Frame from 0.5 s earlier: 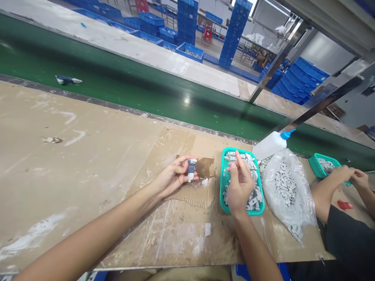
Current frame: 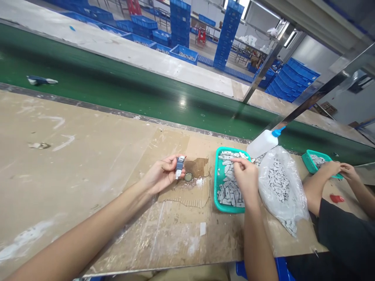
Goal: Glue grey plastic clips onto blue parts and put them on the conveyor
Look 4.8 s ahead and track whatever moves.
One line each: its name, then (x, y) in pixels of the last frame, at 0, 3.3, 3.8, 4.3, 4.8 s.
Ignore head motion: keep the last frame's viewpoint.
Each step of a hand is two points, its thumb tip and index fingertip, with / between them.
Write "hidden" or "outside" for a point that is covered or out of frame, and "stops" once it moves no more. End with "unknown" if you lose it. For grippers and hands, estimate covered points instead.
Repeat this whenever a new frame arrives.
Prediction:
blue and white plastic part: (180, 166) (124, 117) stops
left hand: (180, 166)/(183, 158) (188, 118)/(184, 117) (187, 117)/(186, 112) (191, 116)/(192, 112) (191, 118)/(190, 110)
right hand: (237, 163)/(229, 160) (220, 166)/(218, 161) (191, 177)/(187, 174) (189, 179)/(185, 178) (190, 181)/(184, 180)

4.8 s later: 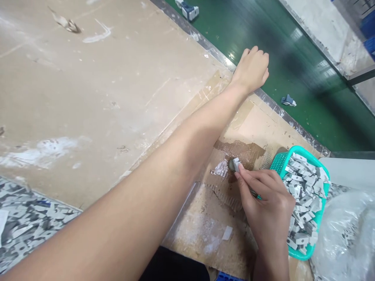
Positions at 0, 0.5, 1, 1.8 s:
blue and white plastic part: (288, 101) (288, 101) (279, 83) (247, 174)
small grey plastic clip: (236, 164) (248, 162) (251, 164) (268, 184)
left hand: (272, 75)/(280, 59) (279, 90)/(286, 82) (282, 90)/(289, 74) (253, 195)/(259, 177)
right hand: (241, 176)/(235, 171) (252, 176)/(244, 167) (257, 178)/(250, 168) (275, 198)/(284, 194)

